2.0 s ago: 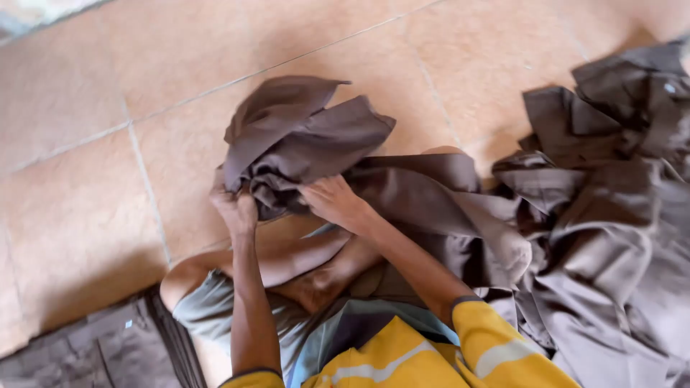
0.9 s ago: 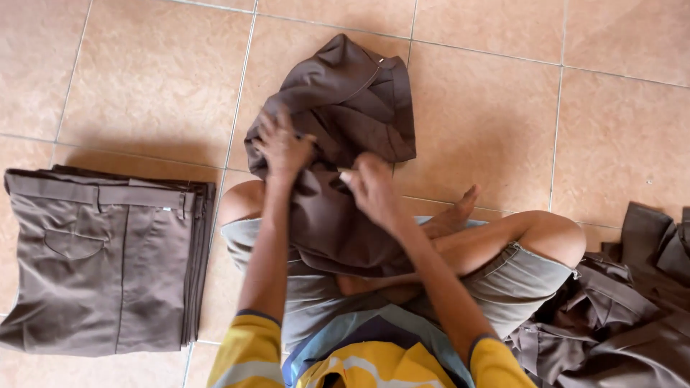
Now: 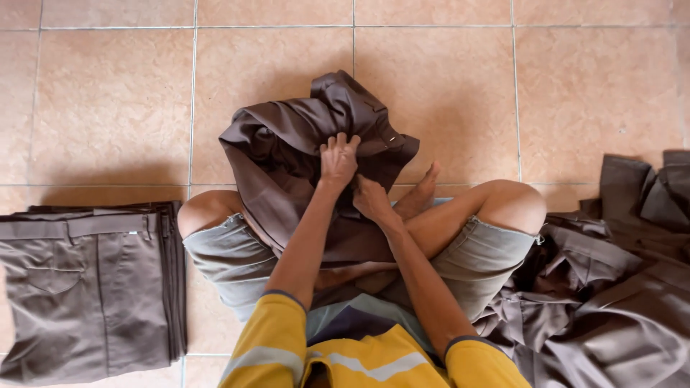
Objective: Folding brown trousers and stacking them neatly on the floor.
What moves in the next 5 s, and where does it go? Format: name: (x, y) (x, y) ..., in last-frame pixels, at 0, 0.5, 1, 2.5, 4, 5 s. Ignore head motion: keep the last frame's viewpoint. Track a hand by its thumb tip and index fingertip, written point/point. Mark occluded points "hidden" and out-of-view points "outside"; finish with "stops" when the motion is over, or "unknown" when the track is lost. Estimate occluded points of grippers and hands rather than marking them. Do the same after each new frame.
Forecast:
brown trousers: (313, 162) (317, 174) (315, 184) (341, 147) (339, 147) (319, 157)
left hand: (350, 154)/(355, 143) (284, 164)/(288, 145) (265, 208)/(274, 208) (331, 158)/(315, 123) (376, 139)/(376, 134) (307, 103)/(305, 104)
right hand: (359, 190)/(356, 187) (370, 152)/(392, 138) (365, 158)/(378, 147) (412, 122)/(419, 117) (383, 130)/(379, 119) (391, 146)/(393, 155)

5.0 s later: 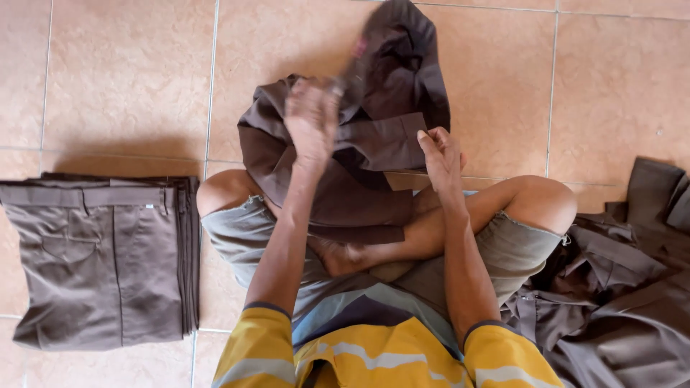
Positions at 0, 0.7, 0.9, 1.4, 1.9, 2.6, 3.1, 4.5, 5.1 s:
brown trousers: (345, 140) (366, 128) (367, 129) (333, 117) (343, 124) (394, 98) (393, 98) (395, 99) (387, 98)
left hand: (340, 82)/(337, 83) (407, 120)/(412, 110) (408, 118)/(413, 113) (296, 68)/(289, 75) (190, 99)/(193, 108) (196, 119)/(191, 124) (196, 117)/(200, 129) (197, 123)/(193, 127) (197, 122)/(200, 134)
right hand: (420, 133)/(420, 143) (418, 140)/(420, 130) (421, 141)/(423, 124) (333, 195)/(355, 158) (511, 99)/(524, 98) (482, 139)/(491, 118) (506, 73)/(515, 65) (449, 121)/(446, 111) (425, 150)/(418, 140)

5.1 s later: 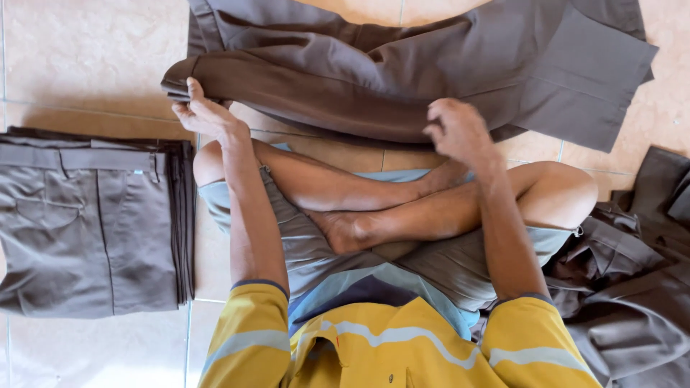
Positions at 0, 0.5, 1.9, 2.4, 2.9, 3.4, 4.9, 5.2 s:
brown trousers: (404, 70) (404, 73) (412, 63) (406, 82) (345, 65) outside (307, 63) (309, 63)
left hand: (190, 84)/(193, 99) (190, 84)/(194, 98) (207, 78)/(181, 92) (393, 101)/(409, 71) (212, 32)/(223, 5) outside (287, 61)/(280, 59) (283, 60)/(280, 63)
right hand: (439, 131)/(433, 120) (425, 132)/(412, 129) (454, 97)/(454, 101) (438, 99)/(440, 92) (479, 108)/(483, 95) (642, 35)/(639, 2) (493, 95)/(510, 97) (496, 95)/(506, 94)

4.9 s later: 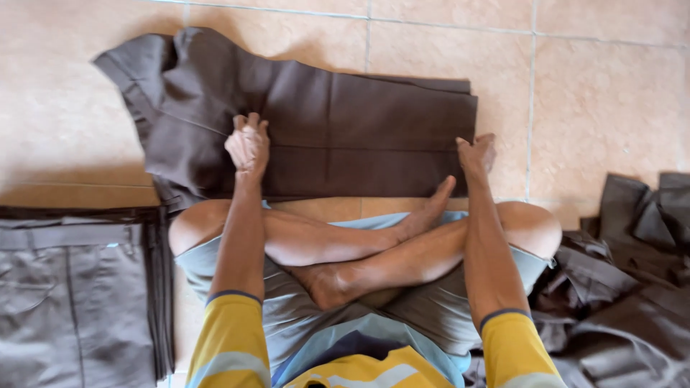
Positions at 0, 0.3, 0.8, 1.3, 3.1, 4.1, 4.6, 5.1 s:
brown trousers: (286, 124) (288, 125) (293, 129) (286, 124) (284, 121) (283, 120) (257, 118) (297, 106)
left hand: (266, 124)/(259, 123) (262, 124)/(260, 127) (265, 125)/(263, 130) (259, 127)/(253, 131) (313, 183)/(306, 180) (319, 180)/(317, 151) (321, 181)/(320, 154) (330, 184)/(329, 162)
right hand: (463, 140)/(478, 140) (465, 140)/(474, 138) (462, 138)/(472, 134) (458, 139)/(465, 140) (453, 136)/(460, 130) (462, 132)/(472, 131) (409, 127)/(416, 126) (489, 129)/(518, 122)

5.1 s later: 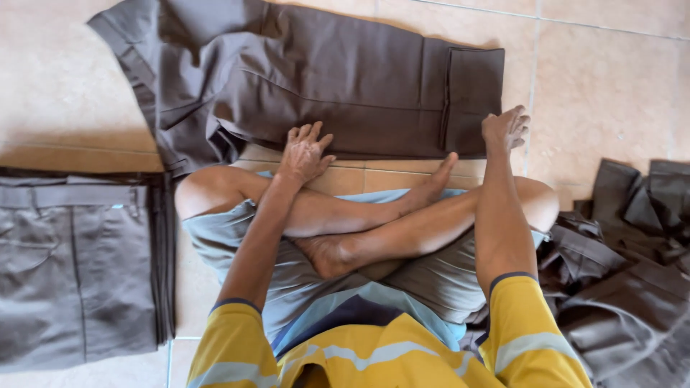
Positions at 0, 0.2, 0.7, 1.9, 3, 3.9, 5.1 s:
brown trousers: (302, 81) (313, 83) (318, 83) (288, 83) (338, 91) (339, 88) (311, 93)
left hand: (333, 159)/(332, 137) (334, 159)/(335, 140) (335, 153)/(335, 149) (336, 161)/(352, 149) (274, 120)/(269, 112) (202, 95)/(165, 77) (313, 121)/(307, 115)
right hand: (489, 113)/(518, 107) (463, 115)/(486, 110) (485, 111)/(481, 109) (445, 108)/(449, 108) (369, 149)/(395, 122) (371, 147)/(397, 120) (441, 122)/(453, 125)

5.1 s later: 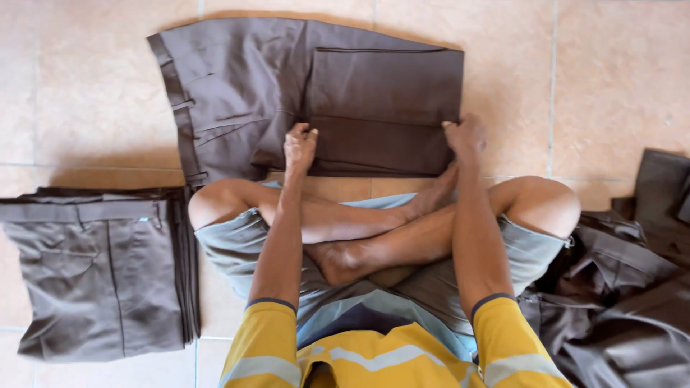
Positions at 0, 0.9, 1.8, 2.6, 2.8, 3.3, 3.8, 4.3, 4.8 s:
brown trousers: (313, 102) (351, 110) (312, 96) (334, 96) (332, 92) (332, 100) (303, 87) (332, 96) (346, 85)
left hand: (316, 130)/(310, 125) (358, 153)/(361, 134) (358, 146)/(368, 145) (271, 128)/(264, 134) (267, 132)/(259, 138) (283, 128)/(257, 119) (299, 112)/(312, 97) (383, 152)/(379, 129) (341, 164)/(342, 151)
right hand: (448, 121)/(462, 123) (516, 87)/(524, 94) (392, 125)/(401, 130) (403, 117)/(412, 124) (384, 118)/(407, 98) (373, 126)/(391, 105) (346, 62)/(328, 62) (417, 104)/(408, 110) (408, 125)/(425, 117)

